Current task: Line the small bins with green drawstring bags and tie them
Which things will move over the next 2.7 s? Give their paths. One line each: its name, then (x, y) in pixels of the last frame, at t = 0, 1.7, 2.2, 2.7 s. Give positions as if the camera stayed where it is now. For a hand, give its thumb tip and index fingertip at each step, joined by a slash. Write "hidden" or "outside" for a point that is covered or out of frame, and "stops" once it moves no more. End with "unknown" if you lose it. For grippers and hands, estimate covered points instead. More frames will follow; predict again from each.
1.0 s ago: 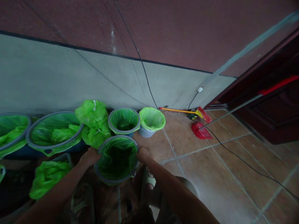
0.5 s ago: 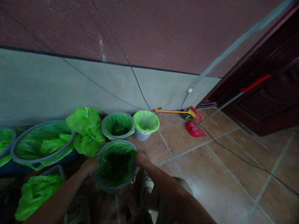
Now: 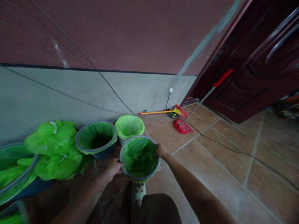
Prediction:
blue bin with green liner and grey rim: (140, 159) (157, 139) (158, 125) hidden
left hand: (126, 163)/(124, 163) (140, 153)/(138, 151) (154, 129)/(155, 129) (148, 126)/(149, 125)
right hand: (155, 151)/(154, 149) (160, 146)/(159, 148) (161, 130)/(160, 132) unknown

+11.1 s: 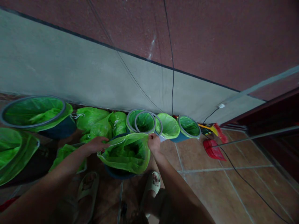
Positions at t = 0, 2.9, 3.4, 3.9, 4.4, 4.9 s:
left hand: (111, 145)/(109, 143) (103, 141)/(96, 146) unknown
right hand: (151, 136)/(148, 136) (154, 136)/(152, 139) (154, 136)/(152, 139) (154, 136)/(152, 139) (154, 136)/(152, 139) (155, 131)/(152, 133)

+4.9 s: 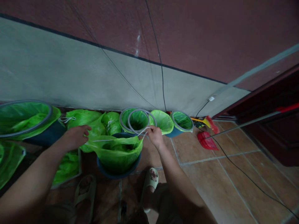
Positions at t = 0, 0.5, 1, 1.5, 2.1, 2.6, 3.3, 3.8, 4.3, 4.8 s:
green drawstring bag: (117, 151) (115, 156) (118, 158) (119, 160) (116, 159) (116, 159) (117, 157) (114, 159) stops
right hand: (147, 128)/(144, 131) (126, 126)/(121, 131) (134, 123)/(131, 126) (135, 128)/(134, 120) (127, 151)/(128, 156) (124, 140)/(122, 141) (136, 140)/(134, 142) (126, 138)/(130, 145) (123, 137)/(124, 139) (123, 145)/(126, 148)

